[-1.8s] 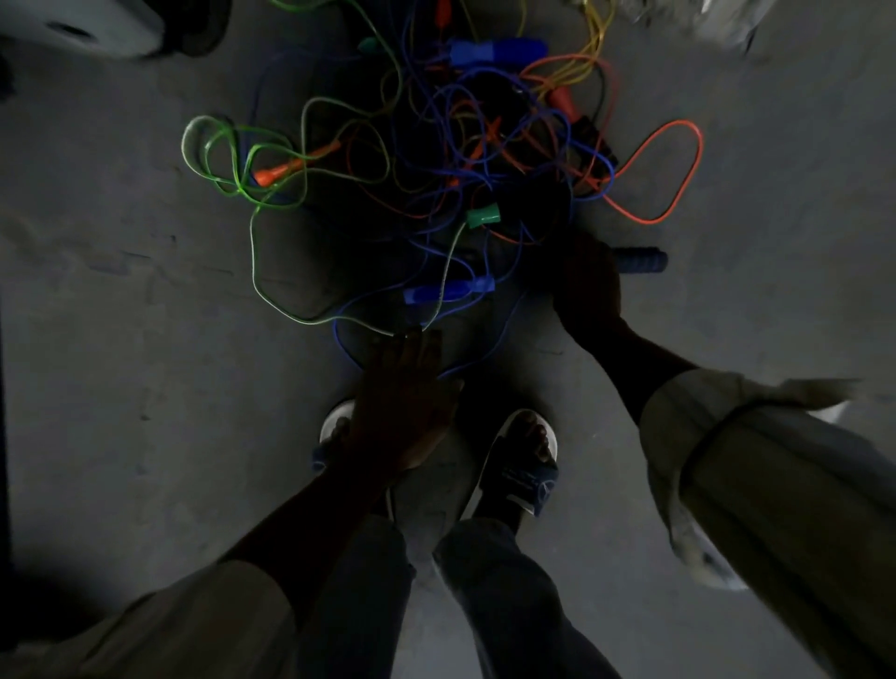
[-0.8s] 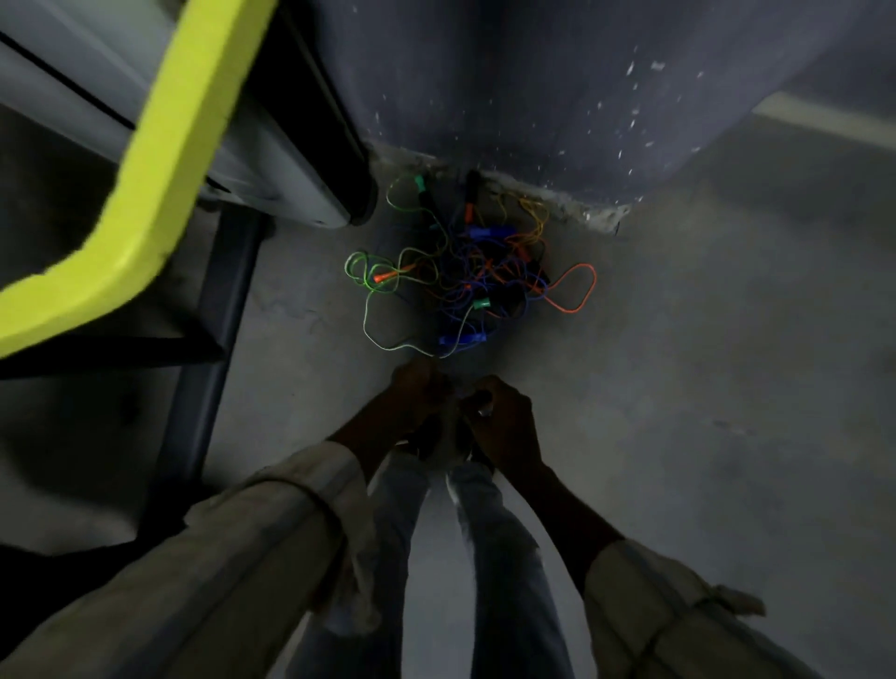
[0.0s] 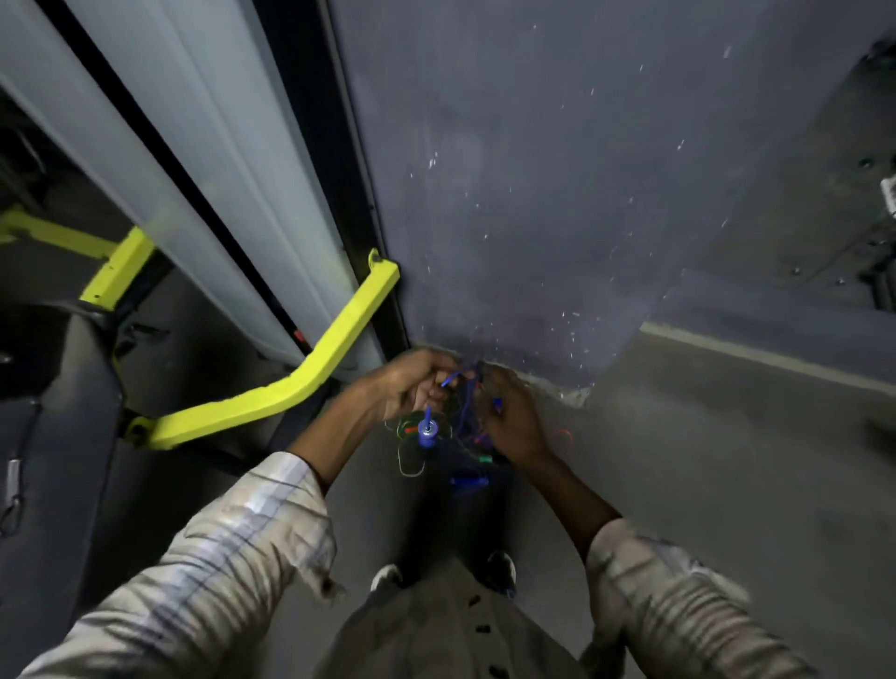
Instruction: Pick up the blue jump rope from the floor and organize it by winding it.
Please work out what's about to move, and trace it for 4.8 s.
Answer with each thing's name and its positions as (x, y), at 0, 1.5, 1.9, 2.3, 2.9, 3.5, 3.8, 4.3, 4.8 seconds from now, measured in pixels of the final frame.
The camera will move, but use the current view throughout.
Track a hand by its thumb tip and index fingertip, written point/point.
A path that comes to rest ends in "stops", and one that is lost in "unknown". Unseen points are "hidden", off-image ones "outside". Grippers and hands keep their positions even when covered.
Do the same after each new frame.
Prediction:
blue jump rope: (448, 406) (366, 418) (367, 433) (337, 373) (365, 406) (395, 414) (359, 356) (336, 357) (386, 447)
left hand: (458, 369)/(468, 378) (406, 387)/(416, 394) (388, 392)/(389, 419) (287, 344)/(300, 356) (363, 324)/(369, 348) (413, 351)/(409, 391) (330, 303)/(325, 334) (297, 284)/(310, 319) (407, 390)/(425, 395)
right hand: (479, 389)/(475, 373) (380, 401)/(394, 403) (429, 423)/(437, 424) (531, 441)/(534, 460) (437, 424)/(455, 442) (449, 388)/(458, 409) (506, 432)/(509, 457) (482, 438)/(496, 460) (382, 402)/(401, 399)

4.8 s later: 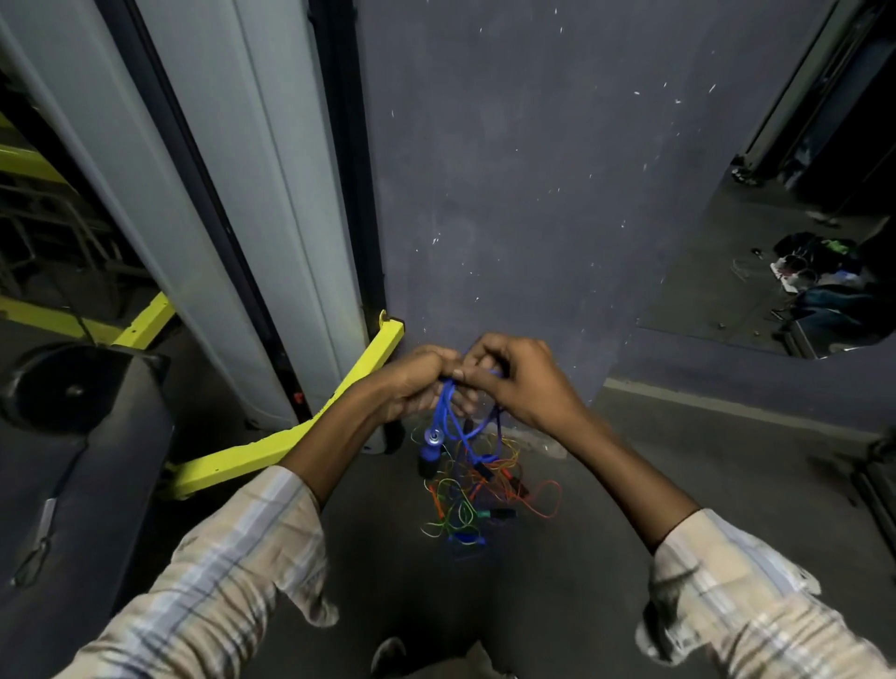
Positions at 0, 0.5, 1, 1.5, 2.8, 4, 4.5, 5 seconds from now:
blue jump rope: (451, 420) (416, 365) (365, 359) (410, 394) (394, 373) (396, 373) (392, 366) (444, 417)
left hand: (465, 375)/(479, 378) (416, 310)/(415, 327) (340, 302)/(340, 317) (419, 336)/(424, 356) (386, 312)/(400, 340) (393, 313)/(393, 333) (373, 304)/(380, 326) (469, 369)/(465, 396)
right hand: (458, 372)/(471, 371) (531, 384)/(531, 404) (557, 432)/(561, 444) (450, 450)/(471, 458) (499, 432)/(511, 446) (537, 405)/(532, 416) (536, 431)/(554, 450) (450, 419)/(450, 424)

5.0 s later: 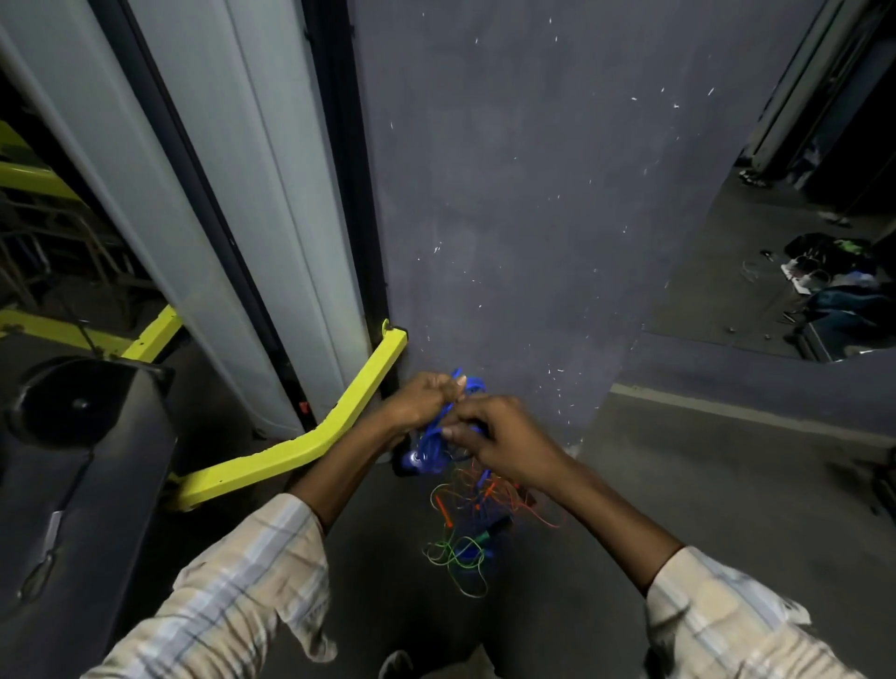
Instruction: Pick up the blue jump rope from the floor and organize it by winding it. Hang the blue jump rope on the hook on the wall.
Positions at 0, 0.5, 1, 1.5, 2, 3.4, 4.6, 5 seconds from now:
blue jump rope: (441, 427) (437, 439) (416, 416) (438, 396) (443, 392) (449, 387) outside outside
left hand: (466, 378)/(462, 406) (447, 375)/(440, 403) (425, 351)/(417, 375) (433, 321)/(437, 350) (435, 333)/(439, 350) (469, 318)/(447, 339) outside outside
right hand: (447, 430)/(446, 435) (494, 407)/(500, 418) (516, 436)/(519, 452) (471, 450)/(496, 464) (480, 435)/(484, 448) (473, 370)/(470, 358) outside outside

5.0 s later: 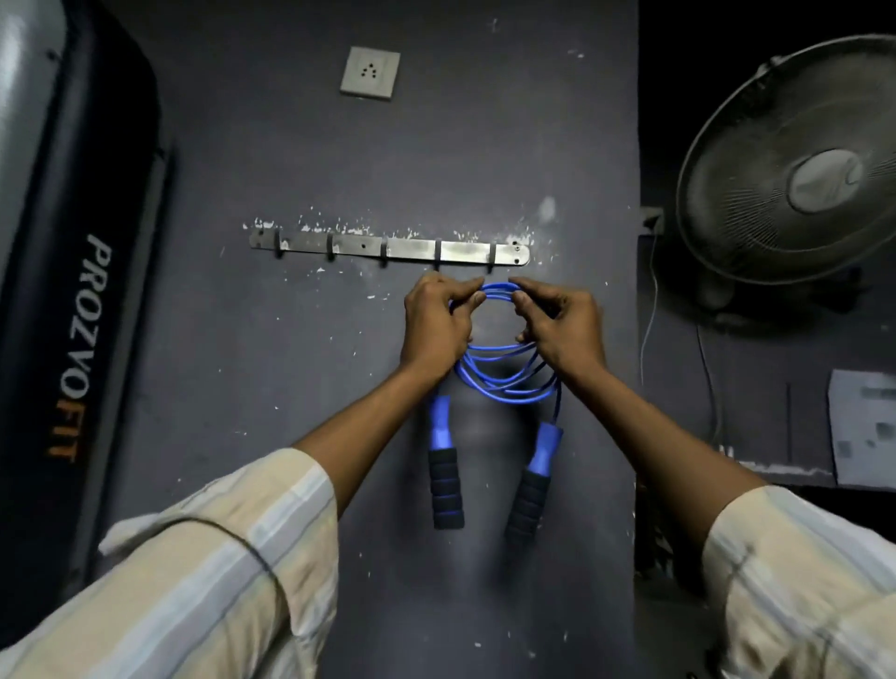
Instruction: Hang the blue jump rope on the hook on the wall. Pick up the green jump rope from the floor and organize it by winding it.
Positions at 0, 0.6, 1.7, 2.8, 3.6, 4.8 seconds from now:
blue jump rope: (500, 364) (494, 318) (468, 343) hidden hidden hidden
left hand: (481, 293)/(480, 278) (479, 255)/(478, 250) (414, 554)/(410, 520) unknown
right hand: (518, 295)/(517, 281) (512, 263)/(508, 261) (473, 541)/(477, 506) unknown

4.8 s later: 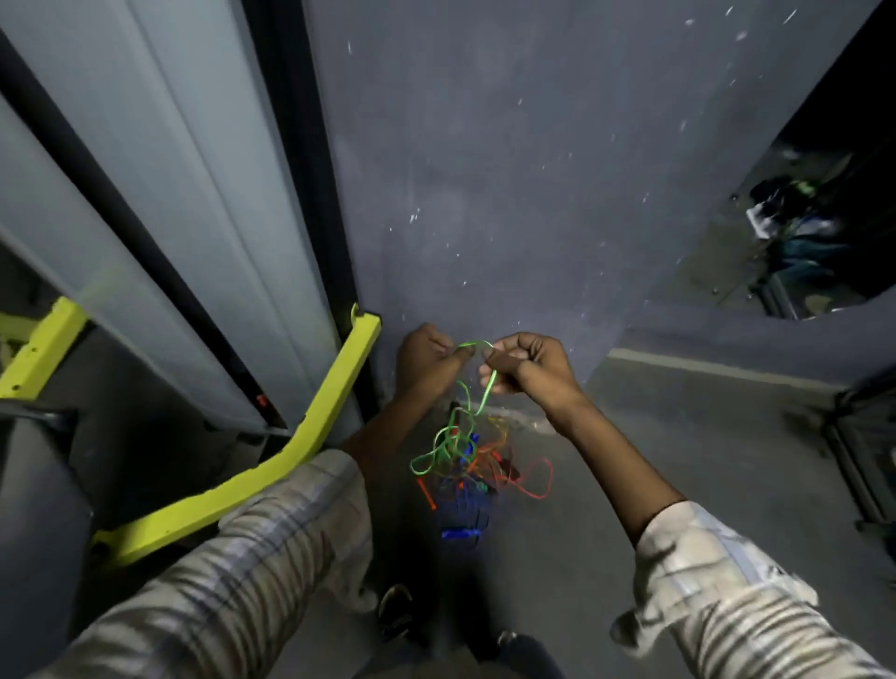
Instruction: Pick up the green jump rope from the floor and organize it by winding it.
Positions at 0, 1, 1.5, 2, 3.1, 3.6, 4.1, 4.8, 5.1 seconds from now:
green jump rope: (456, 413) (518, 435) (520, 428) (469, 474) (412, 548) (445, 463) (385, 444) (354, 510) (368, 537)
left hand: (471, 355)/(449, 357) (510, 394)/(486, 406) (532, 394)/(540, 411) (423, 384)/(491, 441) (438, 486)/(442, 514) (398, 537)/(397, 577) (303, 432)/(331, 429) (338, 385)/(352, 354) (416, 448)/(433, 451)
right hand: (487, 355)/(490, 355) (556, 379)/(563, 398) (544, 309)/(514, 346) (488, 408)/(472, 426) (467, 498)/(441, 484) (548, 400)/(544, 405) (502, 497)/(493, 516) (439, 571)/(465, 580) (407, 555)/(404, 543)

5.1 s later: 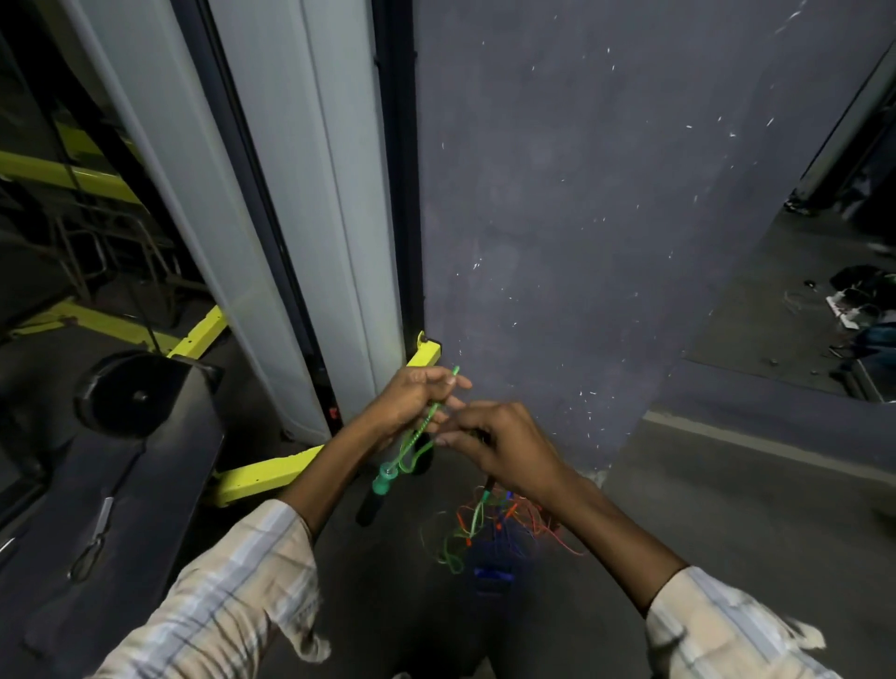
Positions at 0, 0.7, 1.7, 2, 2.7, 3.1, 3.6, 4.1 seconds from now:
green jump rope: (416, 441) (428, 444) (423, 435) (452, 467) (419, 417) (395, 401) (428, 473) (426, 474)
left hand: (456, 384)/(468, 390) (439, 400)/(425, 407) (432, 370)/(434, 390) (463, 431)/(473, 443) (412, 368)/(409, 371) (376, 350)/(370, 356) (456, 433)/(469, 440) (456, 423)/(445, 443)
right hand: (442, 436)/(440, 432) (515, 423)/(507, 430) (445, 471)/(464, 470) (460, 412)/(470, 409) (524, 451)/(521, 470) (545, 483)/(550, 494) (439, 447)/(441, 442) (467, 453)/(467, 436)

